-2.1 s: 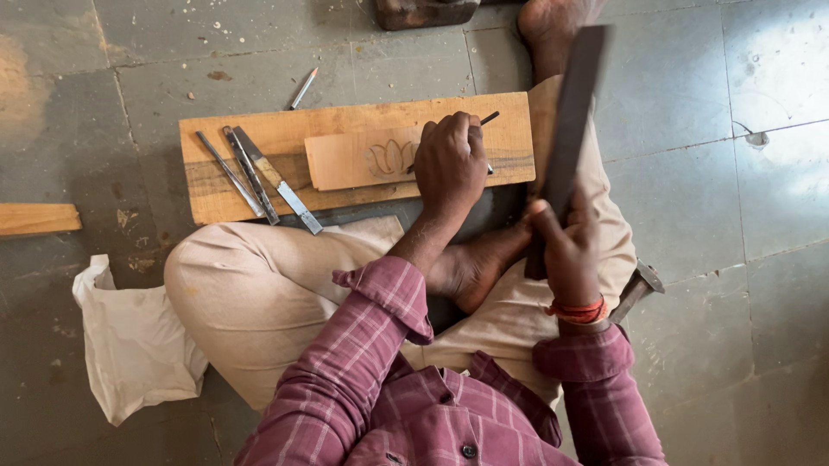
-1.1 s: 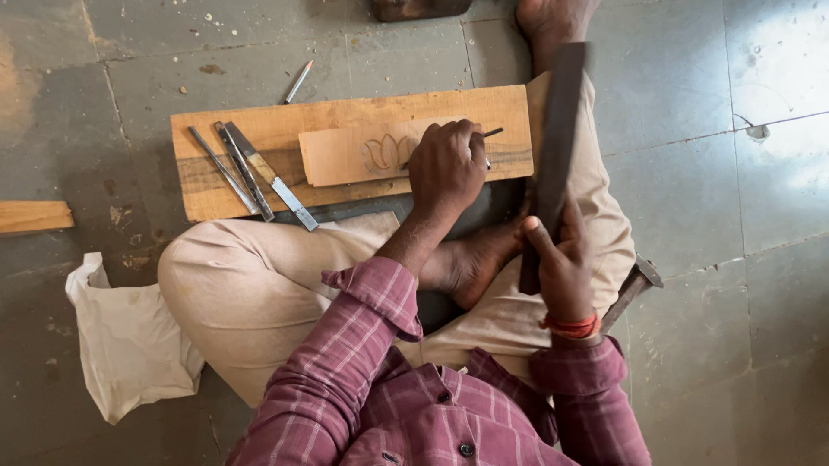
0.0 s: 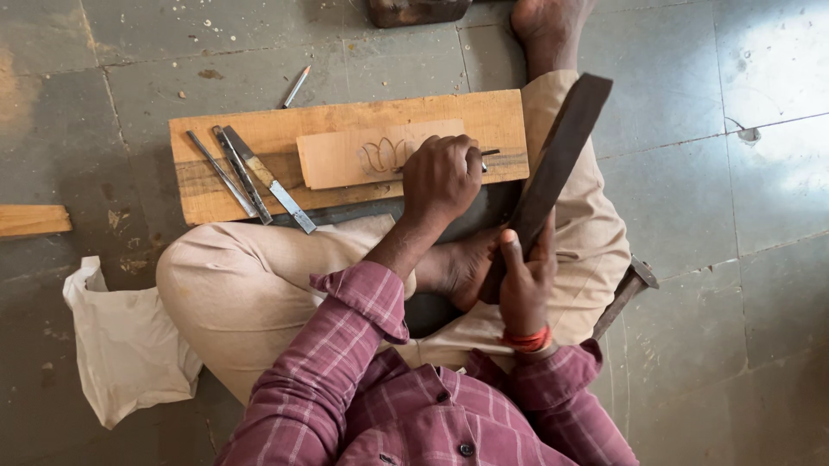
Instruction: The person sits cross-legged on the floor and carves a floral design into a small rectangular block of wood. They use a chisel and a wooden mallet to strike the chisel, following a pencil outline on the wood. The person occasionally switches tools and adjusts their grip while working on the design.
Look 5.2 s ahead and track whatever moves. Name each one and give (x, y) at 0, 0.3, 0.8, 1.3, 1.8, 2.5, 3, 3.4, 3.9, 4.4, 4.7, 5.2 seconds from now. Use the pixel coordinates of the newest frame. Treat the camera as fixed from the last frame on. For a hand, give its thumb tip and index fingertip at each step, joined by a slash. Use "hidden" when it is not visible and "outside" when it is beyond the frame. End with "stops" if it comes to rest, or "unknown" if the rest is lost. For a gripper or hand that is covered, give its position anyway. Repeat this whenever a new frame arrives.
dark wooden mallet stick: (545, 185) (534, 197) (531, 207) (522, 216) (525, 208) (521, 218) (516, 216) (520, 215) (516, 215) (525, 198) (500, 132) (423, 111)
thin steel carving chisel: (449, 160) (450, 163) (450, 168) (448, 186) (358, 131) (323, 146) (348, 155) (338, 153) (355, 142) (363, 139) (360, 138) (369, 144)
left hand: (471, 146)/(469, 156) (471, 152)/(469, 163) (475, 154)/(465, 172) (463, 174)/(448, 190) (345, 103)/(366, 119) (341, 159)/(341, 151) (368, 160)/(355, 155) (356, 157)/(346, 149) (373, 152)/(364, 141) (378, 149)/(368, 139) stops
right hand: (501, 235)/(534, 194) (493, 243)/(527, 205) (486, 253)/(522, 217) (485, 261)/(524, 222) (497, 243)/(529, 209) (492, 245)/(517, 210) (483, 245)/(503, 214) (483, 245)/(500, 218) (482, 248)/(495, 222) (496, 241)/(503, 225) (486, 216)/(514, 169) (448, 126)/(427, 66)

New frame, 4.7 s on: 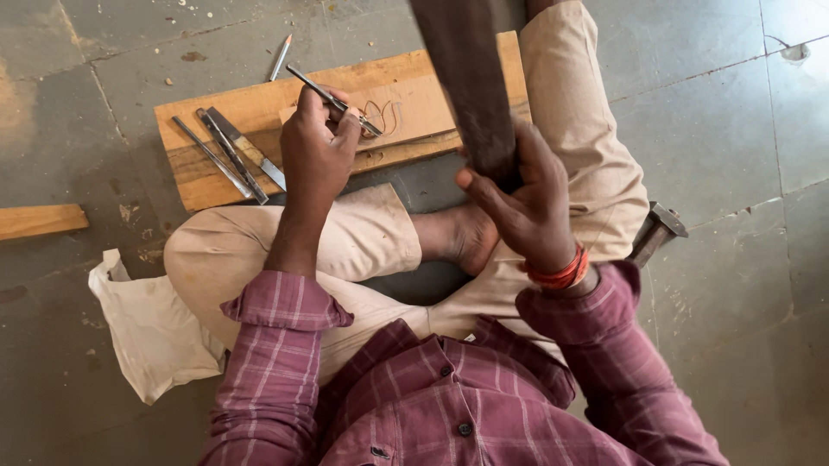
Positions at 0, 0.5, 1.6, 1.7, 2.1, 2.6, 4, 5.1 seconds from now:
dark wooden mallet stick: (469, 78) (377, 63) (369, 81) (375, 82) (349, 88) (527, 176) (516, 173) (528, 180)
thin steel carving chisel: (334, 101) (340, 105) (339, 124) (336, 123) (334, 147) (285, 176) (293, 116) (334, 87)
left hand: (353, 112)/(342, 101) (359, 112)/(347, 103) (350, 123)/(343, 121) (353, 123)/(345, 124) (355, 147)/(344, 143) (306, 166)/(276, 147) (299, 110)/(278, 99) (322, 88)/(322, 71)
right hand: (463, 174)/(488, 119) (410, 78)/(370, 10) (372, 80)/(317, 41) (365, 86)/(315, 47) (422, 150)/(401, 74) (515, 203)/(519, 180) (496, 201)/(498, 183) (518, 223)/(553, 169)

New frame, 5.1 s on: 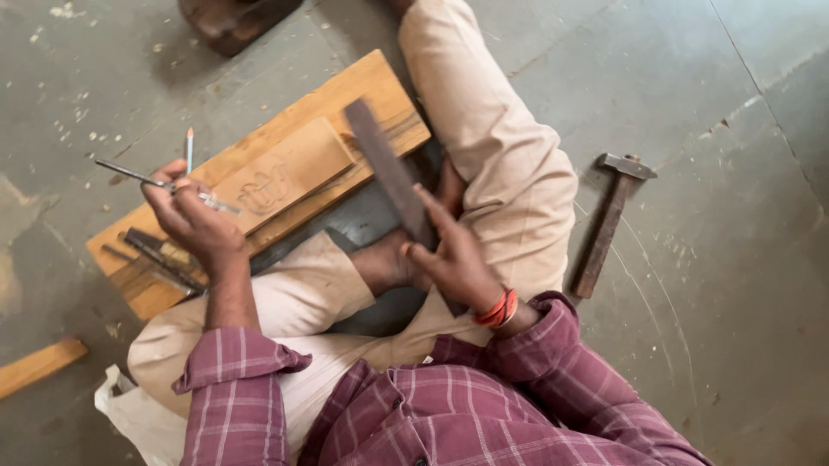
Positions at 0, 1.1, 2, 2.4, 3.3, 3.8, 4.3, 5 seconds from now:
dark wooden mallet stick: (402, 197) (395, 126) (386, 109) (403, 76) (359, 157) (356, 169) (367, 178) (365, 189)
thin steel carving chisel: (168, 186) (270, 226) (130, 273) stops
metal hammer with wooden handle: (607, 227) (607, 227) (607, 227) (607, 227) (607, 227) (607, 227) (585, 227) (339, 172)
left hand: (182, 182)/(180, 167) (268, 239)/(285, 228) (220, 245)/(212, 232) (375, 159)/(360, 135) (210, 255)/(197, 253) (389, 192)/(393, 197) (389, 192)/(393, 197) (383, 196)/(392, 201)
right hand: (407, 240)/(423, 179) (416, 192)/(412, 126) (399, 177)/(418, 130) (411, 167)/(436, 119) (383, 219)/(397, 169) (400, 236)/(408, 200) (568, 231)/(597, 229) (379, 195)/(359, 148)

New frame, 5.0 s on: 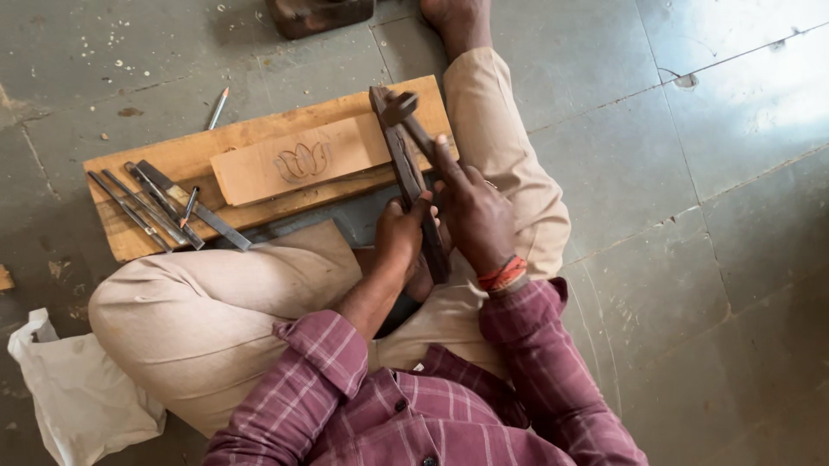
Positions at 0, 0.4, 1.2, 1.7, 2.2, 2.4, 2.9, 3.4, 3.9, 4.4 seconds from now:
dark wooden mallet stick: (408, 181) (409, 185) (333, 178) (257, 203) (231, 199) (216, 207) (369, 191) (318, 200) (274, 225) (232, 240)
metal hammer with wooden handle: (431, 150) (433, 158) (509, 180) (457, 184) (456, 185) (460, 184) (433, 185) (427, 178) stops
left hand: (426, 192)/(428, 200) (429, 193)/(429, 202) (349, 217)/(349, 209) (282, 222)/(283, 219) (259, 229)/(257, 219) (256, 231)/(254, 223) (374, 257)/(353, 231) (316, 236)/(337, 220) (296, 248)/(285, 225) (257, 245)/(214, 228)
right hand: (442, 186)/(445, 136) (450, 194)/(449, 147) (487, 189)/(515, 144) (448, 190)/(461, 146) (444, 193)/(445, 151) (450, 191)/(455, 150) (427, 182)/(424, 169) (433, 174)/(426, 166) (430, 179)/(427, 169) (430, 184)/(427, 180)

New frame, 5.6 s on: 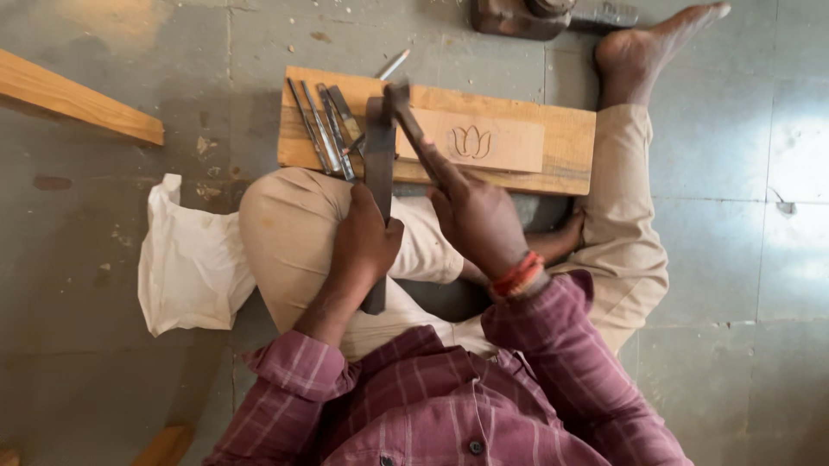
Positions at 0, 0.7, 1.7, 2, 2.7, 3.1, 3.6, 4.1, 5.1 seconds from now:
dark wooden mallet stick: (377, 201) (328, 183) (367, 184) (363, 176) (358, 180) (295, 144) (350, 174) (411, 169) (478, 211)
metal hammer with wooden handle: (424, 149) (627, 258) (484, 165) (434, 147) (584, 186) (657, 270) (683, 263) (665, 315) (653, 222)
left hand: (394, 220)/(362, 188) (372, 192)/(359, 183) (388, 217)/(348, 166) (389, 216)/(352, 165) (388, 210)/(342, 161) (325, 158)/(283, 101) (352, 232)/(377, 186) (404, 234)/(410, 195) (441, 262)/(442, 219)
right hand: (433, 179)/(439, 121) (619, 260)/(633, 226) (477, 218)/(502, 163) (438, 190)/(444, 134) (568, 229)/(604, 176) (649, 277)/(674, 245) (688, 273)/(693, 258) (631, 334)/(643, 315) (616, 257)/(628, 245)

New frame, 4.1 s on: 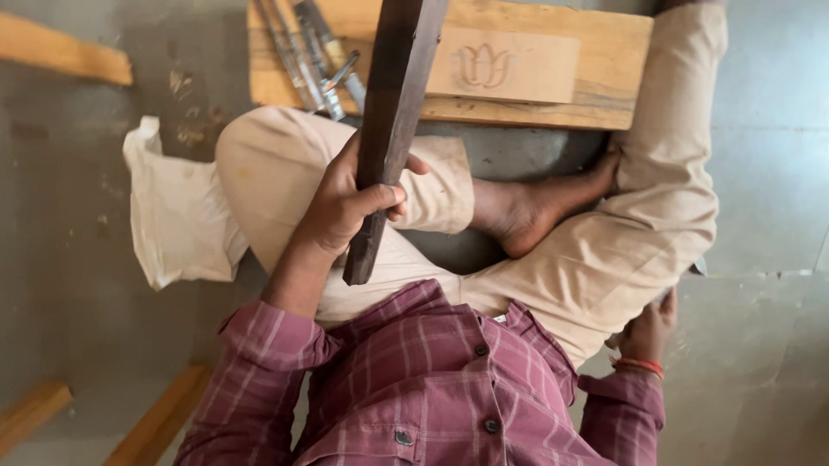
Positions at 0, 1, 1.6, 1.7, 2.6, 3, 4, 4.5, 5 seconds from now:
dark wooden mallet stick: (391, 116) (477, 171) (610, 230) (625, 234) (686, 115) (605, 103) (525, 97) stops
metal hammer with wooden handle: (684, 274) (694, 177) (666, 293) (660, 292) (688, 291) (688, 291) (692, 281) (537, 87) (393, 81)
short dark pencil stub: (341, 73) (341, 73) (341, 73) (341, 73) (341, 73) (350, 60) (371, 58) stops
wide flat steel chisel: (335, 56) (335, 56) (335, 56) (335, 56) (335, 56) (329, 55) (373, 86) (372, 90) (367, 91)
left hand: (395, 191)/(403, 143) (440, 220)/(441, 171) (490, 250)/(513, 213) (494, 255)/(522, 213) (370, 116)/(340, 130) (356, 104)/(339, 113) (382, 151)/(379, 144) stops
right hand: (644, 292)/(660, 272) (642, 217)/(658, 202) (637, 295)/(632, 299) (633, 293)/(642, 306) (561, 190)/(570, 179) (570, 176)/(591, 152) (706, 252)/(747, 237) (546, 125)/(545, 81) (433, 116)/(399, 62)

